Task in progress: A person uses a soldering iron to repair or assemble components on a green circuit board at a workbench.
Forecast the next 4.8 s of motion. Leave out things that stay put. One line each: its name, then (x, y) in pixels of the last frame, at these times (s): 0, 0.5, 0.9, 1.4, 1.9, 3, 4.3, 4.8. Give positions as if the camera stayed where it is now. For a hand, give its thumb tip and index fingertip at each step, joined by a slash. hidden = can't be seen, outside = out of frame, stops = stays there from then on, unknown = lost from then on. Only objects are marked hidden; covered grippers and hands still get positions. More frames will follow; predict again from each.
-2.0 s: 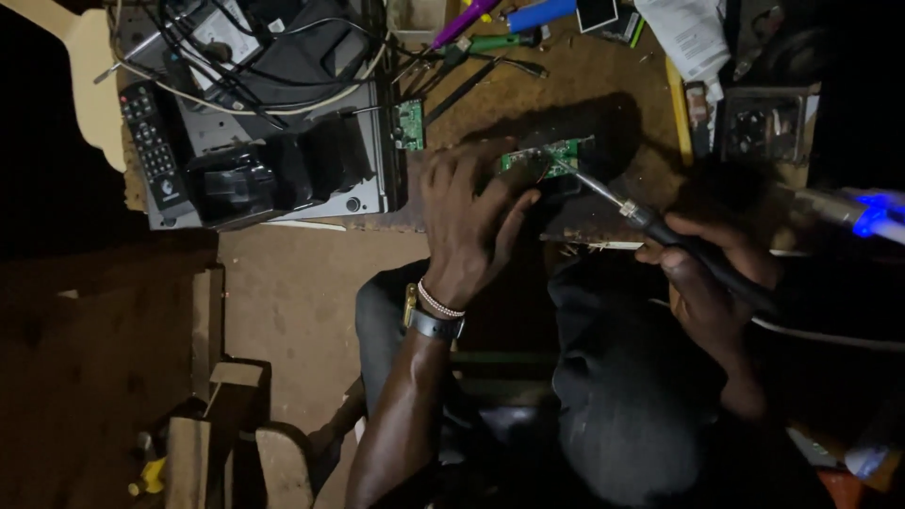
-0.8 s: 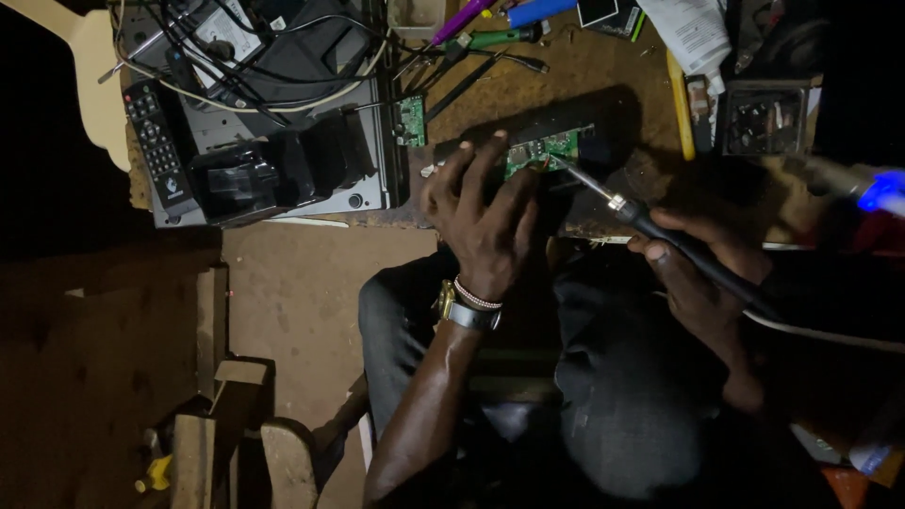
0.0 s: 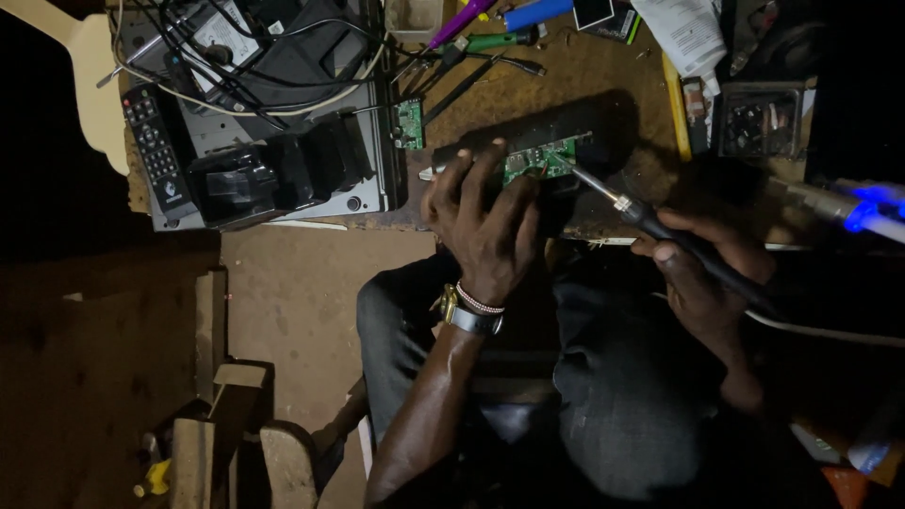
black-handled soldering iron: (659, 229) (662, 233) (673, 229) (671, 227) (617, 209) (603, 202) hidden hidden
long green circuit board: (539, 160) (546, 162) (546, 167) (548, 166) (546, 178) (543, 177) (554, 174) (552, 173)
left hand: (533, 202)/(533, 185) (538, 201)/(537, 187) (544, 202)/(543, 187) (544, 194)/(549, 188) (543, 205)/(553, 201) (550, 208)/(549, 195) stops
right hand: (662, 244)/(662, 218) (665, 246)/(664, 220) (681, 243)/(681, 217) (676, 251)/(681, 213) (602, 230)/(613, 197) (572, 206)/(577, 182) unknown

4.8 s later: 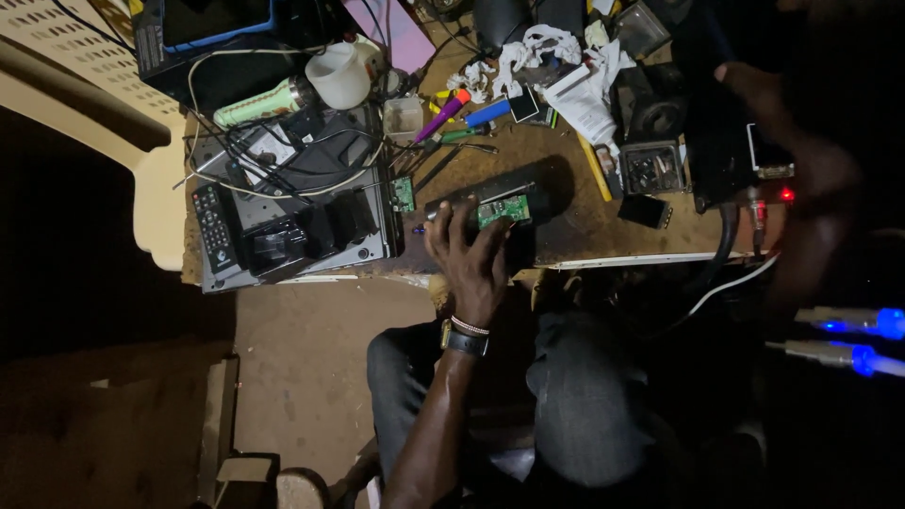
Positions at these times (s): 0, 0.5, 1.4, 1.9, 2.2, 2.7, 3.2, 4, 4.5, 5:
black-handled soldering iron: hidden hidden (564, 225) (564, 230) (564, 235) (571, 235) (573, 207) (581, 211) (587, 206) (607, 197)
long green circuit board: (502, 211) (499, 211) (500, 211) (501, 211) (501, 207) (500, 205) (503, 204) (503, 201) (514, 201) (526, 208)
black cylindrical speaker with antenna: (485, 199) (482, 200) (482, 201) (483, 203) (484, 198) (483, 198) (487, 202) (491, 204) (499, 206) (510, 214)
left hand: (507, 234)/(505, 226) (504, 233)/(504, 226) (502, 231)/(501, 226) (503, 235)/(505, 224) (506, 228)/(501, 217) (500, 240)/(501, 218) (504, 231)/(498, 219) (499, 222)/(493, 212) (511, 217)/(503, 212) (524, 227)/(512, 222)

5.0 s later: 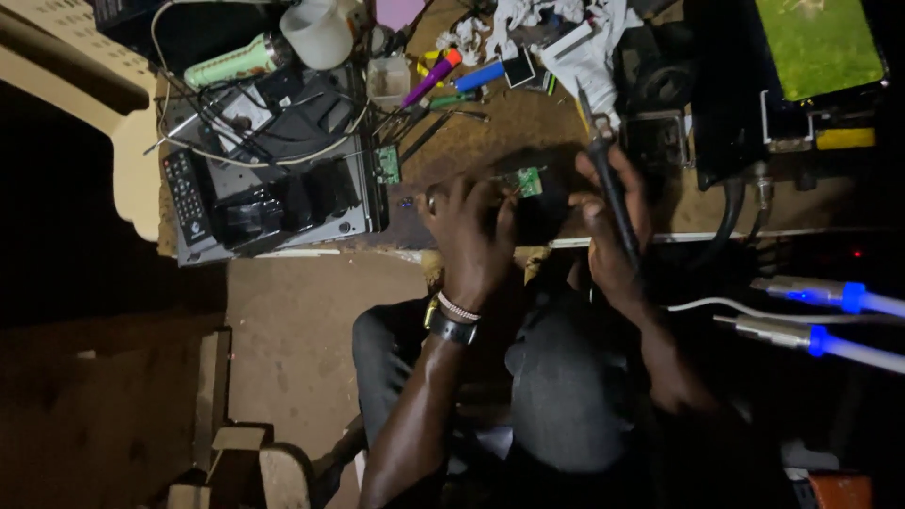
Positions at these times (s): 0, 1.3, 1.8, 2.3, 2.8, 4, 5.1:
black-handled soldering iron: (607, 173) (580, 198) (563, 186) stops
long green circuit board: (519, 182) (511, 184) (510, 197) stops
left hand: (516, 204)/(504, 198) (504, 212)/(500, 203) (515, 221)/(507, 223) (518, 225)/(514, 218) (519, 225)/(513, 219) (519, 226)/(508, 227) (519, 227)/(509, 230)
right hand: (590, 204)/(616, 150) (573, 217)/(595, 195) (543, 218)/(550, 203) (531, 218)/(540, 199) (529, 219)/(534, 201) (528, 218)/(533, 197) (539, 220)/(544, 201)

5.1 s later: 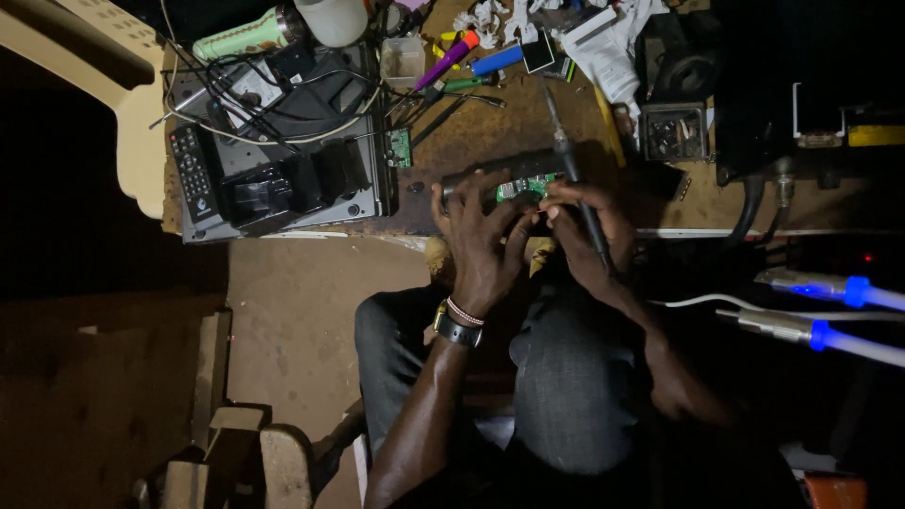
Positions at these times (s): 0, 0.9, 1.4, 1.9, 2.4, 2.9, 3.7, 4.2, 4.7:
black-handled soldering iron: (574, 174) (585, 172) (579, 172) (579, 174) (579, 174) (578, 172) (592, 170) stops

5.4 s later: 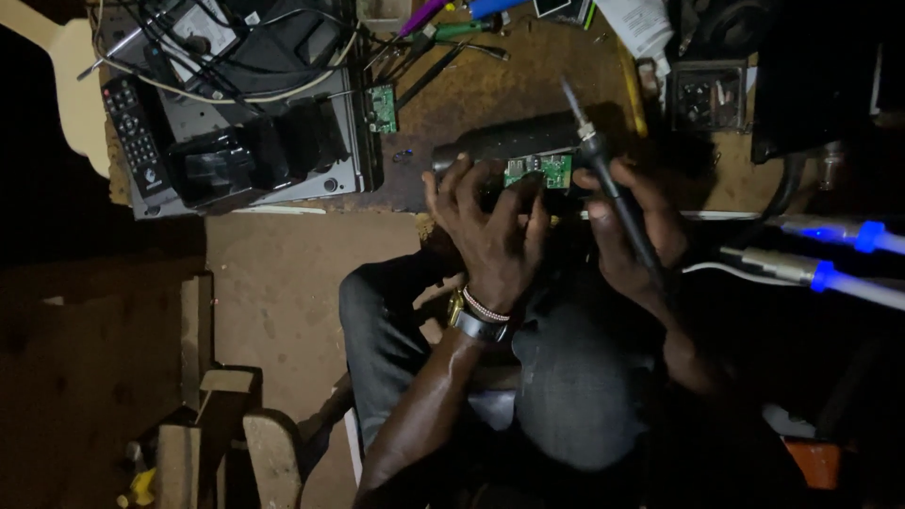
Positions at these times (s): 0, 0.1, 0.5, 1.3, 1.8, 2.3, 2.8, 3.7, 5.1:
black-handled soldering iron: (605, 175) (598, 181) (602, 191) (621, 206) (619, 215) (674, 221) (667, 215) (658, 224) (658, 224)
right hand: (602, 216)/(616, 174) (597, 218)/(608, 180) (603, 223)/(610, 181) (619, 243)/(628, 200) (615, 242)/(628, 210) (689, 235)/(694, 212) (685, 230)/(684, 209) (672, 230)/(670, 212) (674, 232)/(674, 213)

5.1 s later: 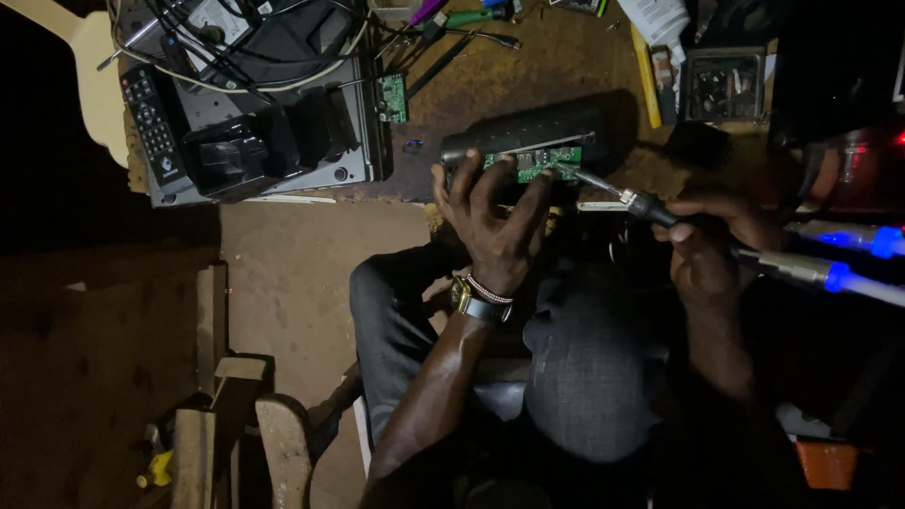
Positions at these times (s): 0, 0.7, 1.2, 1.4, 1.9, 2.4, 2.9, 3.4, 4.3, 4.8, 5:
black-handled soldering iron: (665, 216) (662, 216) (660, 216) (659, 217) (661, 216) (663, 216) (661, 216) (661, 212) (573, 165) (599, 158) (602, 155)
left hand: (548, 178)/(543, 172) (546, 189)/(538, 177) (545, 192)/(539, 178) (543, 190)/(537, 178) (546, 189)/(537, 178) (545, 194)/(536, 180) (544, 186)/(525, 181) (541, 185)/(533, 174) (539, 195)/(538, 185) (540, 194)/(532, 191) (542, 191)/(531, 190)
right hand: (681, 225)/(682, 206) (674, 222)/(675, 204) (672, 222)/(673, 204) (670, 223)/(671, 208) (677, 223)/(674, 205) (677, 223)/(680, 205) (678, 225)/(678, 209) (678, 223)/(679, 202) (550, 202)/(550, 175) (581, 183)/(582, 156) (579, 180)/(580, 155)

